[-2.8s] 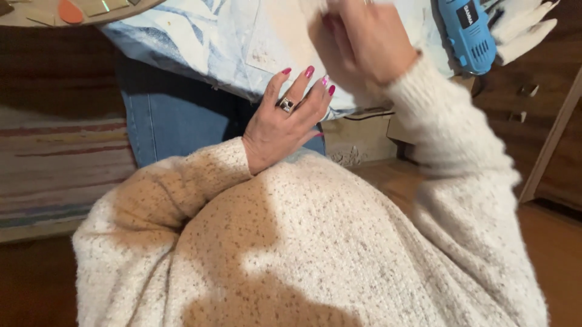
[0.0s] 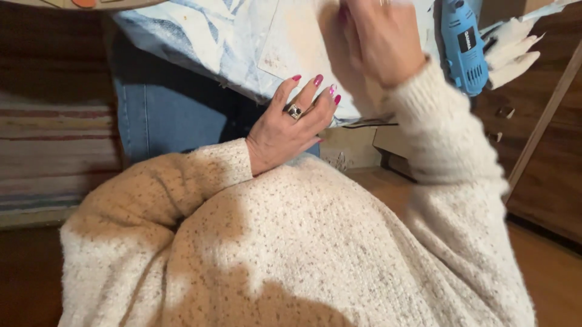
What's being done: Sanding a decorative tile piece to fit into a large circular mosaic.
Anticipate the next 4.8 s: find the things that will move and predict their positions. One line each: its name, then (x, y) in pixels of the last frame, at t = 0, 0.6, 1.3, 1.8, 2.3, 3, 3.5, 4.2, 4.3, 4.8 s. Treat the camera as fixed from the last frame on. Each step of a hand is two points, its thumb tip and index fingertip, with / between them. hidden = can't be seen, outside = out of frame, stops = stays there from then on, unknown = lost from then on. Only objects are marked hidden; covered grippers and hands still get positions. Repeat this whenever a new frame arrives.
small brown curved tile piece: hidden (387, 103) (390, 87) (373, 76) (364, 44) outside (352, 55) (398, 90) (398, 89) (370, 83)
left hand: (319, 131)/(334, 94) (368, 133)/(381, 83) (391, 87)/(377, 99) (340, 120)/(362, 88) (329, 131)/(347, 87) (330, 130)/(349, 88) (329, 130)/(348, 87) (327, 129)/(350, 87) (325, 128)/(348, 87) (323, 121)/(354, 83)

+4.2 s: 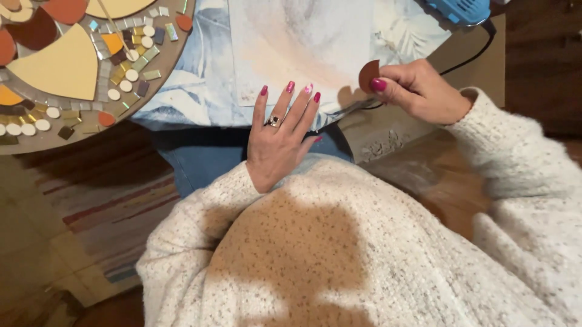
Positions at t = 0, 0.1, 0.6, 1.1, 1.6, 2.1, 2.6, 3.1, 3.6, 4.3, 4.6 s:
small brown curved tile piece: (368, 76) (364, 78) (349, 76) (303, 43) (265, 38) (327, 59) (299, 52) (351, 49) (346, 52) (301, 42) (346, 61)
left hand: (319, 136)/(317, 93) (317, 136)/(316, 94) (312, 130)/(315, 91) (303, 157)/(310, 116) (285, 143)/(283, 101) (289, 143)/(283, 103) (286, 133)/(284, 91) (314, 122)/(310, 79) (313, 120)/(313, 79) (308, 123)/(311, 83) (315, 122)/(307, 81)
right hand: (373, 85)/(371, 97) (369, 88)/(375, 106) (358, 87)/(371, 85) (307, 56)/(325, 64) (269, 44)/(290, 53) (340, 73)/(347, 71) (313, 64)/(326, 61) (367, 55)/(380, 77) (360, 61)/(377, 76) (303, 43)/(330, 54) (363, 63)/(384, 72)

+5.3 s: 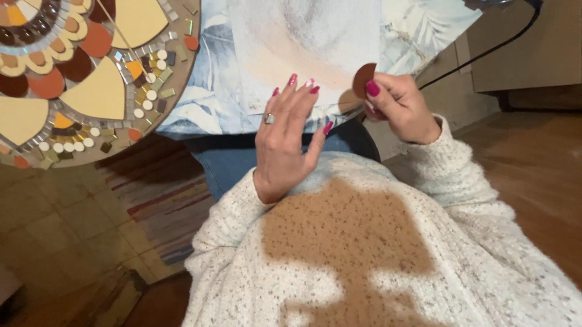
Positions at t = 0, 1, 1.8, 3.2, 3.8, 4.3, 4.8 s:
small brown curved tile piece: (364, 80) (351, 86) (338, 105) (365, 76) (317, 57) (279, 27) (334, 70)
left hand: (326, 122)/(317, 90) (337, 126)/(330, 93) (336, 115)/(331, 107) (324, 140)/(319, 99) (321, 145)/(317, 104) (322, 145)/(319, 104) (317, 141)/(314, 105)
right hand: (369, 87)/(375, 112) (358, 85)/(364, 115) (343, 101)/(336, 94) (368, 79)/(369, 65) (326, 57)/(326, 49) (295, 32)/(289, 36) (339, 67)/(340, 62)

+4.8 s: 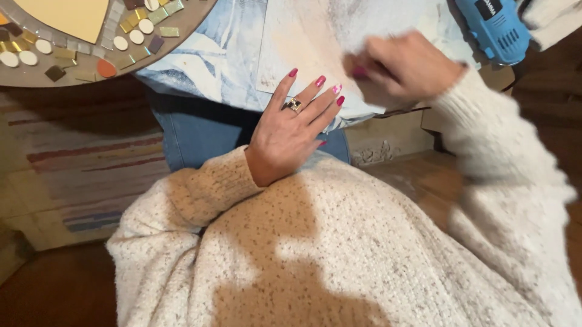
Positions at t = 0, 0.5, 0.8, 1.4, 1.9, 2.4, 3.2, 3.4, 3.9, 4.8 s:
small brown curved tile piece: (358, 67) (399, 89) (410, 95) (389, 87) (357, 85) (364, 79) (378, 69) (384, 92) outside hidden
left hand: (322, 134)/(330, 97) (324, 135)/(339, 94) (325, 137)/(342, 99) (325, 135)/(340, 98) (321, 137)/(338, 96) (320, 131)/(339, 93) (317, 134)/(340, 96) (316, 132)/(341, 95) (315, 133)/(336, 98) (272, 42)/(308, 41)
right hand: (364, 66)/(367, 61) (412, 86)/(407, 81) (416, 88)/(426, 82) (392, 85)/(404, 79) (365, 87)/(371, 86) unknown

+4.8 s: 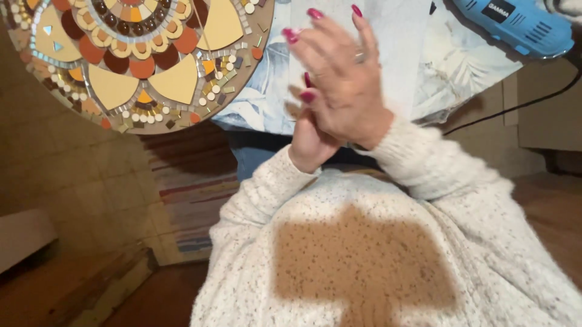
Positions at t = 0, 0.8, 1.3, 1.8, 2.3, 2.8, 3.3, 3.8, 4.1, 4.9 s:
small brown curved tile piece: hidden (315, 108) (300, 89) (303, 93) (310, 92) (314, 94) (316, 98) (391, 96) (375, 94) (379, 95)
left hand: (303, 92)/(327, 87) (266, 74)/(327, 75) (283, 69)/(287, 52) (255, 79)/(309, 46) (236, 91)/(315, 45) (240, 94)/(315, 47) (250, 96)/(319, 53) (353, 144)/(360, 119) (347, 153)/(354, 125) (344, 147)/(356, 125)
right hand: (301, 74)/(296, 31) (293, 72)/(286, 7) (314, 81)/(317, 76) (320, 91)/(319, 91) (335, 90)/(323, 92) (332, 102)/(324, 93) (327, 108)/(327, 97) (391, 101)/(387, 88) (382, 95)/(380, 78) (383, 98)/(379, 84)

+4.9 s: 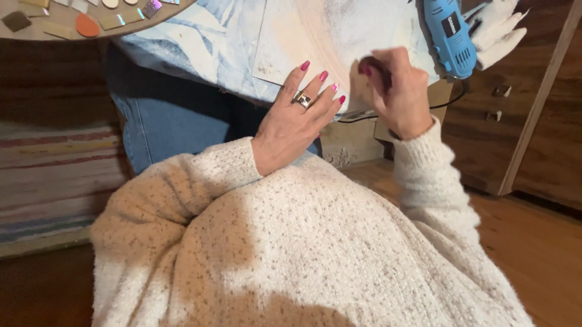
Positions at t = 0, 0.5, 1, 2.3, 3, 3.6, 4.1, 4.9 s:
small brown curved tile piece: (371, 66) (369, 78) (373, 54) (372, 48) (388, 34) (406, 76) (395, 86) (375, 93)
left hand: (317, 121)/(338, 97) (314, 120)/(335, 96) (310, 122)/(336, 97) (310, 122)/(331, 98) (318, 124)/(341, 98) (317, 120)/(349, 93) (349, 116)/(364, 86) (373, 107)/(362, 114)
right hand: (371, 71)/(378, 53) (372, 80)/(375, 70) (372, 52)/(380, 46) (368, 43)/(379, 44) (392, 28)/(406, 27) (412, 71)/(421, 58) (408, 84)/(410, 65) (372, 85)/(368, 73)

